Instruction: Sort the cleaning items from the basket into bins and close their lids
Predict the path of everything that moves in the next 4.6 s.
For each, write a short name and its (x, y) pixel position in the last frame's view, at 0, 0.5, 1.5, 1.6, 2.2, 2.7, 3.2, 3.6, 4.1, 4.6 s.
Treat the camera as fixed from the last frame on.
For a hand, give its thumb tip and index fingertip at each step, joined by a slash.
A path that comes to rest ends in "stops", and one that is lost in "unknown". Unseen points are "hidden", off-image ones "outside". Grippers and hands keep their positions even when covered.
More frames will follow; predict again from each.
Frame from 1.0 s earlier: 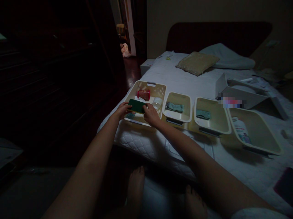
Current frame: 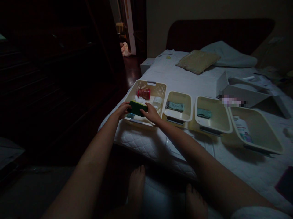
left hand: (131, 108)/(131, 104) (132, 108)/(131, 103) (136, 107)/(135, 104) (137, 108)/(135, 105) (139, 116)/(140, 112) (140, 113)/(139, 109) (139, 106)/(138, 106) (137, 107)/(134, 105) (137, 107)/(135, 106) (138, 109)/(137, 106)
right hand: (141, 110)/(144, 104) (141, 111)/(144, 108) (141, 109)/(143, 110) (142, 107)/(144, 108) (141, 112)/(141, 107) (142, 110)/(144, 109) (148, 102)/(149, 103) (145, 106)/(146, 109) (145, 106)/(146, 108) (143, 108)/(146, 104)

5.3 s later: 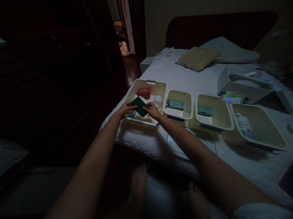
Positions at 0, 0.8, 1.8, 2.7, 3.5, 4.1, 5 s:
green and yellow sponge: (140, 106) (138, 110) (136, 112) (161, 93) (175, 99) (174, 102) (173, 105)
left hand: (138, 107)/(136, 105) (137, 108)/(134, 103) (140, 109)/(138, 104) (163, 91)/(159, 87) (175, 94)/(176, 91) (178, 99)/(180, 94) (174, 103)/(173, 100)
right hand: (143, 107)/(145, 106) (142, 108)/(144, 108) (143, 106)/(143, 102) (176, 86)/(177, 83) (188, 97)/(187, 93) (187, 98)/(185, 95) (184, 101)/(182, 101)

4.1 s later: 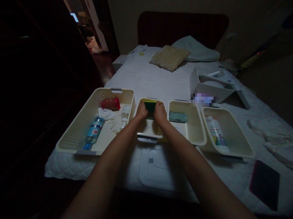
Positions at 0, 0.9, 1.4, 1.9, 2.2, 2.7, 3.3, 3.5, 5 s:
left hand: (148, 110)/(150, 104) (145, 115)/(145, 110) (145, 114)/(145, 115) (151, 117)/(149, 113) (146, 111)/(146, 110) (104, 118)/(109, 114) (87, 135)/(89, 133) (91, 137)/(92, 134) (104, 136)/(103, 132)
right hand: (158, 108)/(156, 104) (156, 112)/(155, 111) (155, 113)/(154, 114) (155, 115)/(154, 116) (156, 112)/(155, 113) (134, 111)/(134, 108) (105, 137)/(106, 132) (109, 137)/(110, 132) (105, 139)/(107, 133)

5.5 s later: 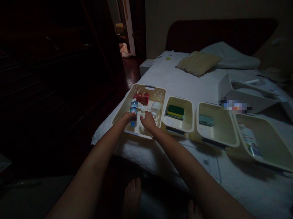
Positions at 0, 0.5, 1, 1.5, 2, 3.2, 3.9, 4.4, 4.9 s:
clear bottle with blue cap and label: (134, 112) (142, 116) (144, 117) (139, 114) (137, 117) (141, 119) (147, 113) (146, 112) (144, 115)
left hand: (138, 114)/(136, 114) (144, 121)/(144, 117) (144, 123)/(145, 118) (142, 116)/(140, 116) unknown
right hand: (142, 116)/(144, 113) (144, 108)/(146, 108) (144, 112)/(148, 109) (142, 118)/(141, 110) (137, 122)/(133, 119) (143, 111)/(145, 110) (148, 106)/(154, 106) (146, 108)/(152, 107) (149, 105)/(148, 109)

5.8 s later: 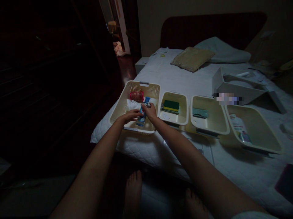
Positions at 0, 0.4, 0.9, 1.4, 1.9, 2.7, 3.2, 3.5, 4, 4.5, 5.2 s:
clear bottle with blue cap and label: (143, 113) (143, 114) (142, 108) (141, 108) (143, 110) (145, 109) (144, 110) (143, 111) (146, 101) (172, 95) (179, 107)
left hand: (143, 116)/(143, 113) (144, 119)/(144, 117) (142, 113)/(143, 113) (142, 113)/(142, 113) (143, 116)/(143, 115) (142, 118)/(143, 116) (142, 119)/(142, 117) (142, 120)/(143, 117) (145, 112)/(145, 108) (174, 106)/(169, 104) (180, 116)/(177, 114)
right hand: (143, 104)/(146, 104) (142, 104)/(149, 104) (146, 100)/(145, 104) (143, 103)/(143, 106) (144, 102)/(145, 104) (148, 102)/(149, 102) (146, 102)/(147, 103) (144, 103)/(146, 103) (145, 96)/(149, 92) (173, 86)/(174, 85) (178, 99)/(182, 97)

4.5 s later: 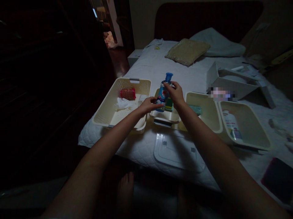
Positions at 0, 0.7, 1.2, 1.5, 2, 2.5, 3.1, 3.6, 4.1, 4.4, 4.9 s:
clear bottle with blue cap and label: (163, 93) (172, 105) (170, 109) (169, 111) (169, 113) (169, 113) (167, 113) stops
left hand: (165, 105)/(161, 102) (173, 115)/(170, 112) (169, 121)/(169, 118) (168, 123)/(168, 120) (167, 123)/(168, 121) (166, 122)/(167, 120) (136, 106)/(136, 103) (125, 115)/(125, 113) (126, 117)/(126, 115) stops
right hand: (165, 82)/(166, 81) (171, 97)/(175, 94) (167, 101)/(170, 97) (166, 105)/(171, 100) unknown

